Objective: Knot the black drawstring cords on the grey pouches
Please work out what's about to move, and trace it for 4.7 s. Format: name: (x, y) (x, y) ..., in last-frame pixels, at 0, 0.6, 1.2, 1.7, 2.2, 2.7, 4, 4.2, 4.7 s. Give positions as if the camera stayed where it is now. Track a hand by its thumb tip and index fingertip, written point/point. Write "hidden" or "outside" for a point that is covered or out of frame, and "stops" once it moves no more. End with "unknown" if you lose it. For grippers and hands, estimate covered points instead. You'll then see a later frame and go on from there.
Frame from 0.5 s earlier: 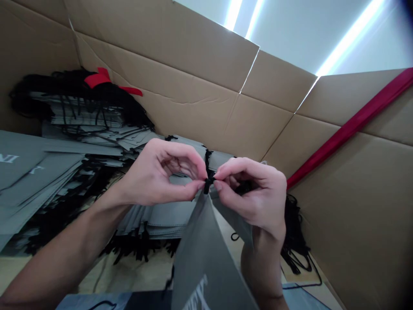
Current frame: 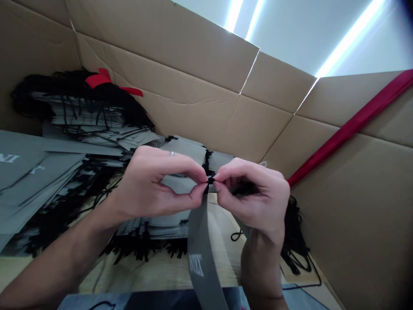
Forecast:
grey INTEX drawstring pouch: (203, 251) (197, 202) (193, 208) (174, 227) (178, 222) (178, 221) (181, 212) (182, 213) (183, 215)
left hand: (206, 183)/(203, 185) (213, 176)/(218, 176) (208, 174)/(211, 180) (209, 176)/(209, 180) (205, 181)/(206, 191) (203, 176)/(204, 183) (201, 178)/(203, 185) (200, 177)/(203, 184) (200, 174)/(203, 181)
right hand: (215, 184)/(216, 186) (220, 176)/(221, 173) (211, 173)/(219, 176) (214, 171)/(220, 174) (203, 192)/(207, 184) (207, 188)/(214, 171) (214, 176)/(221, 179) (216, 173)/(223, 178) (207, 187)/(214, 170)

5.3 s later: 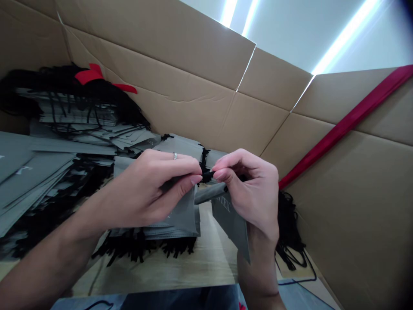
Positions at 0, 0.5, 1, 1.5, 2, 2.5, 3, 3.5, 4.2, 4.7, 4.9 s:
grey INTEX drawstring pouch: (177, 215) (176, 219) (173, 236) (174, 241) (155, 257) (147, 244) (151, 248) (149, 248) (178, 231) (178, 225) (178, 227)
grey INTEX drawstring pouch: (231, 219) (233, 221) (230, 220) (228, 218) (227, 229) (234, 223) (245, 247) (242, 247) (242, 242) stops
left hand: (196, 177)/(191, 192) (195, 178)/(194, 188) (200, 186)/(181, 203) (203, 186)/(183, 207) (198, 197)/(174, 224) (208, 181)/(200, 197) (207, 180)/(200, 195) (204, 183)/(199, 193) (202, 182)/(208, 183) stops
right hand: (205, 170)/(214, 175) (194, 190)/(204, 180) (197, 199)/(206, 184) (199, 198)/(206, 182) (205, 204)/(210, 189) (233, 189)/(248, 182) (228, 183)/(249, 188) (232, 176)/(234, 178) (201, 185)/(212, 177) (199, 188)/(211, 178) (209, 180)/(213, 176)

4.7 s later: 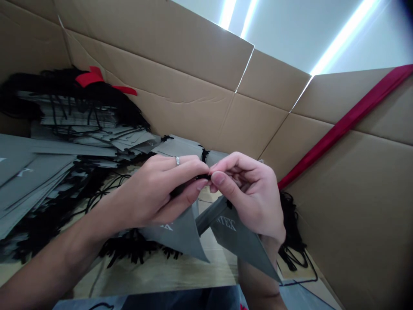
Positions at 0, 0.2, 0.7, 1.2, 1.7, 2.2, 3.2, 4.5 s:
grey INTEX drawstring pouch: (177, 226) (178, 227) (182, 219) (185, 211) (183, 212) (190, 199) (185, 210) (181, 178)
grey INTEX drawstring pouch: (240, 239) (242, 239) (242, 233) (243, 234) (241, 233) (235, 226) (245, 231) (235, 222)
left hand: (203, 181)/(207, 185) (202, 179)/(206, 186) (203, 179)/(207, 179) (197, 174)/(199, 180) (192, 175)/(195, 190) (188, 177)/(198, 184) (196, 166)/(194, 180) (156, 182)/(161, 194)
right hand: (198, 189)/(210, 179) (208, 180)/(212, 176) (198, 184)/(210, 175) (200, 184)/(212, 171) (205, 179)/(217, 182) (195, 187)/(206, 178) (226, 173)/(216, 166) (218, 189)/(204, 189)

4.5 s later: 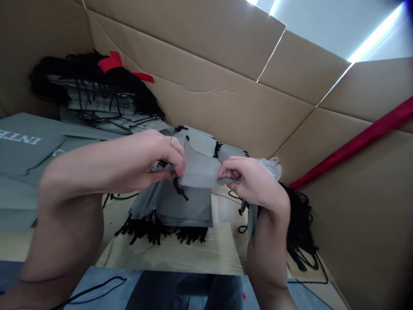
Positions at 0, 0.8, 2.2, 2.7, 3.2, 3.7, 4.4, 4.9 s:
grey INTEX drawstring pouch: (199, 169) (191, 189) hidden hidden hidden hidden hidden hidden
grey INTEX drawstring pouch: (252, 217) (230, 217) stops
right hand: (234, 183)/(220, 181) (196, 189)/(205, 188) (159, 180)/(173, 184) (168, 177)/(173, 179) (171, 186)/(178, 180) (163, 182)/(176, 183) (161, 192)/(175, 183) (167, 176)/(173, 176)

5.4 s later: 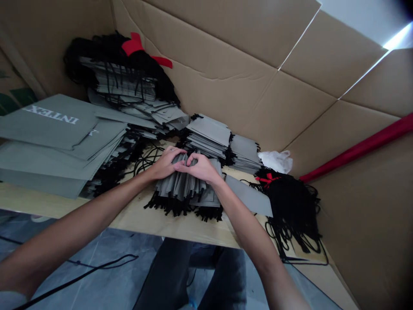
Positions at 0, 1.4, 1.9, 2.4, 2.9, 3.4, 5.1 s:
right hand: (177, 167)/(188, 166) (180, 166)/(187, 165) (181, 163)/(187, 164) (186, 168)/(190, 155) (181, 163)/(185, 153) (211, 155)/(213, 149) (187, 162)/(192, 163)

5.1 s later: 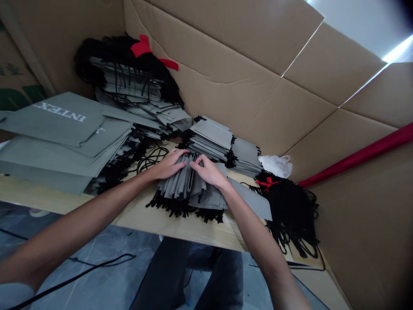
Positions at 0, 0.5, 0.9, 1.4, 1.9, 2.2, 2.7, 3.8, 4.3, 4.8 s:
right hand: (189, 162)/(194, 164) (190, 165)/(195, 162) (186, 170)/(195, 166) (186, 171)/(194, 165) (186, 166)/(192, 168) (190, 175)/(194, 167) (182, 171)/(193, 173) (189, 174)/(189, 162) (178, 174)/(190, 170) (185, 167)/(191, 168)

